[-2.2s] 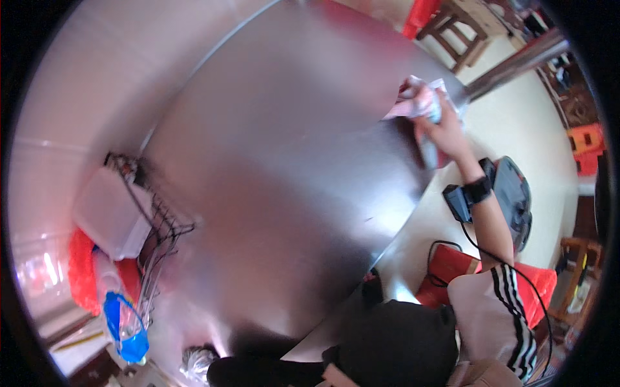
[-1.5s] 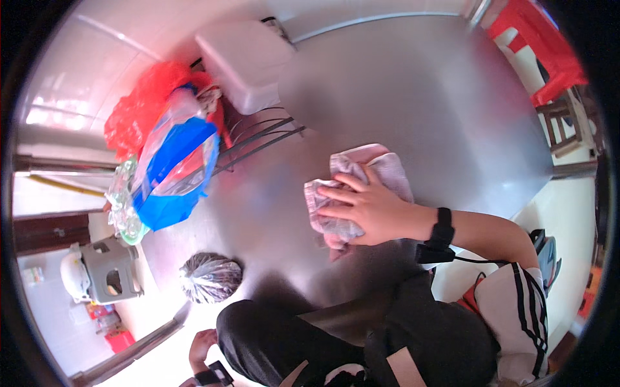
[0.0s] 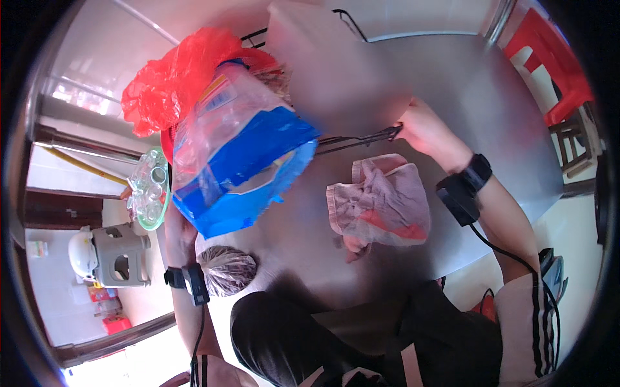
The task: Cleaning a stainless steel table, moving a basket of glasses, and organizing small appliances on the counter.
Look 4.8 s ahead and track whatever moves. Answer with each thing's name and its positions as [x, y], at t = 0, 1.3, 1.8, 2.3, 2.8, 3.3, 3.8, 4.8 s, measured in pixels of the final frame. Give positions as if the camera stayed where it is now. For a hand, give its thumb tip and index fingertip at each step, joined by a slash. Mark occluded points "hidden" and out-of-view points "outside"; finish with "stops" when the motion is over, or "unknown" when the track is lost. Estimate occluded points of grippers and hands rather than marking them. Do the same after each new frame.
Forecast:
pink cleaning cloth: [379, 203] [379, 203] [379, 203] [375, 194] [381, 131] [383, 79] [220, 136] [269, 126]
black wire rack filled with plastic bags and containers: [257, 111] [469, 104] [470, 81] stops
left hand: [184, 182]/[193, 171] [423, 139]/[402, 122] [262, 200]/[272, 190] [200, 300]/[185, 286] [202, 293]/[190, 281] [205, 296]/[192, 285] [206, 295]/[192, 284] [197, 291]/[181, 281]
right hand: [392, 118]/[383, 98] [547, 125]/[539, 124] [577, 154]/[566, 137] [353, 237]/[354, 184] [334, 116]/[357, 76] [326, 93]/[349, 62] [221, 147]/[210, 123] [266, 145]/[259, 115]

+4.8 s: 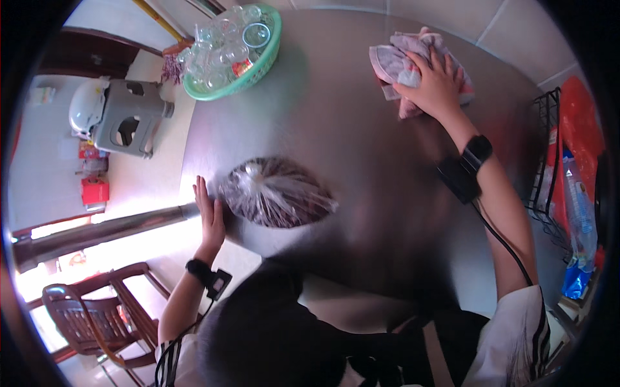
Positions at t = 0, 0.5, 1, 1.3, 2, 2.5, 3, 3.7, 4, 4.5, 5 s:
pink cleaning cloth: [412, 68] [389, 110] [382, 104] [377, 100] [374, 99] [373, 96] [274, 71] [310, 48] [240, 79] [232, 43] [292, 15]
green basket of glasses: [231, 52] [236, 53] [237, 53] [233, 54] [238, 52] [216, 79] [190, 150] [213, 170] [213, 166] [205, 168] [199, 155]
left hand: [217, 197]/[202, 176] [204, 89]/[224, 84] [210, 86]/[225, 75] [210, 88]/[223, 75] [222, 89]/[238, 73] [196, 133]/[208, 110] [168, 213]/[172, 192] [185, 225]/[193, 211] [187, 227]/[192, 210] [180, 226]/[188, 213] [178, 218]/[185, 203]
right hand: [401, 85]/[413, 51] [379, 145]/[388, 99] [369, 130]/[373, 90] [363, 126]/[366, 88] [362, 121]/[365, 84] [356, 118]/[359, 81] [255, 125]/[242, 99] [308, 69]/[302, 43] [245, 120]/[229, 104] [234, 55]/[227, 38] [279, 20]/[294, 6]

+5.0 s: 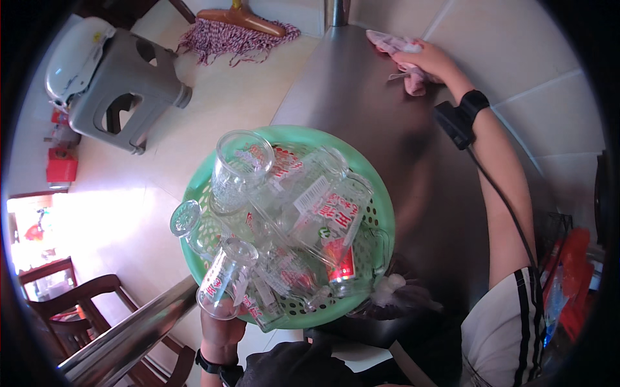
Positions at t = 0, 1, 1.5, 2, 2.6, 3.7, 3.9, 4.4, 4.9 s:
pink cleaning cloth: [402, 56] [500, 137] [505, 141] [487, 257] [498, 270] [470, 256] [525, 234] [461, 162] [416, 303]
green basket of glasses: [287, 226] [355, 86] [377, 72] [357, 65] stops
knotted clear bag of dark dried food: [392, 295] [392, 295] [392, 295] [392, 295] [392, 295] [327, 245] [326, 241] [316, 234] [368, 205]
left hand: [233, 301]/[230, 270] [319, 138]/[324, 110] [354, 116]/[355, 94] [373, 188]/[373, 155] [362, 271]/[371, 248] [296, 239]/[295, 231] [298, 235]/[290, 229] [289, 231]/[285, 225] [343, 212]/[358, 182]
right hand: [394, 58]/[402, 44] [496, 146]/[509, 128] [495, 139]/[514, 131] [479, 278]/[497, 255] [495, 284]/[516, 256] [459, 274]/[463, 258] [524, 232]/[531, 230] [464, 175]/[467, 159] [417, 315]/[419, 300]

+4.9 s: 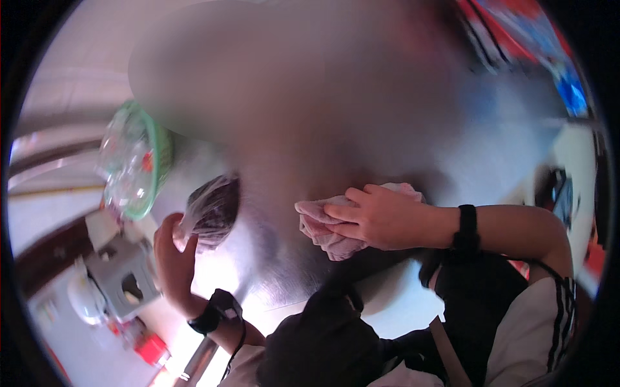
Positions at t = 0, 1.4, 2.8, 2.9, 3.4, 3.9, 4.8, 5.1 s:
pink cleaning cloth: [339, 224] [505, 123] [508, 124] [503, 117] [256, 226] [340, 232] [488, 192] [422, 241]
left hand: [192, 236]/[180, 217] [459, 209]/[439, 182] [196, 283]/[205, 246] [189, 281]/[199, 244] [178, 301]/[190, 265] [217, 316]/[234, 261] [305, 327]/[313, 271] [319, 299]/[328, 250]
right hand: [360, 231]/[336, 221] [514, 120]/[516, 115] [507, 119]/[509, 109] [503, 112]/[504, 104] [265, 244]/[258, 234] [363, 247]/[348, 233] [507, 183]/[496, 178] [435, 222]/[425, 224]

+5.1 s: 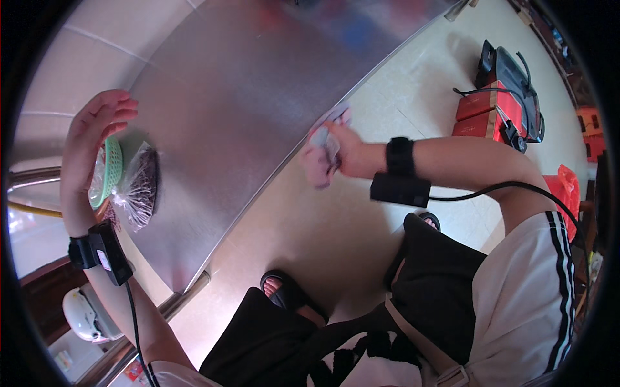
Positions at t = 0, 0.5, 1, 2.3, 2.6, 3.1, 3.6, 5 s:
pink cleaning cloth: [323, 150] [394, 90] [278, 207] [227, 270] [174, 274] outside [116, 358] [124, 346]
left hand: [113, 102]/[128, 95] [111, 91]/[129, 80] [89, 114]/[104, 105] [122, 238]/[127, 228] [174, 306]/[135, 278] outside [121, 344]/[109, 364] [143, 354]/[129, 347]
right hand: [320, 124]/[311, 131] [393, 64]/[384, 72] [267, 190]/[267, 197] [222, 280]/[215, 272] [164, 288]/[148, 272] [131, 310]/[127, 315] [154, 275]/[153, 284] [162, 256]/[162, 266]

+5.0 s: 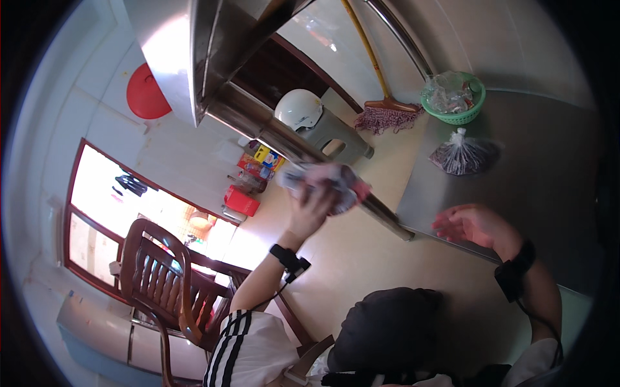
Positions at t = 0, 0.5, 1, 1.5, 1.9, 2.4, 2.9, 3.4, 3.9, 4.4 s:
pink cleaning cloth: [327, 182] [265, 155] [358, 215] [369, 198] [411, 163] [398, 150] [509, 117] hidden [369, 114] [587, 118]
left hand: [326, 203]/[332, 189] [254, 151]/[258, 136] [359, 210]/[374, 192] [348, 202]/[350, 195] [389, 144]/[409, 141] [354, 136]/[395, 135] [384, 156]/[394, 139] [390, 167]/[402, 155] [354, 165]/[356, 141] [545, 192]/[552, 195]
right hand: [454, 219]/[441, 219] [434, 220]/[424, 220] [437, 219]/[426, 220] [433, 187]/[426, 183] [421, 180]/[419, 130] [449, 136]/[425, 145] [512, 73]/[498, 67] unknown

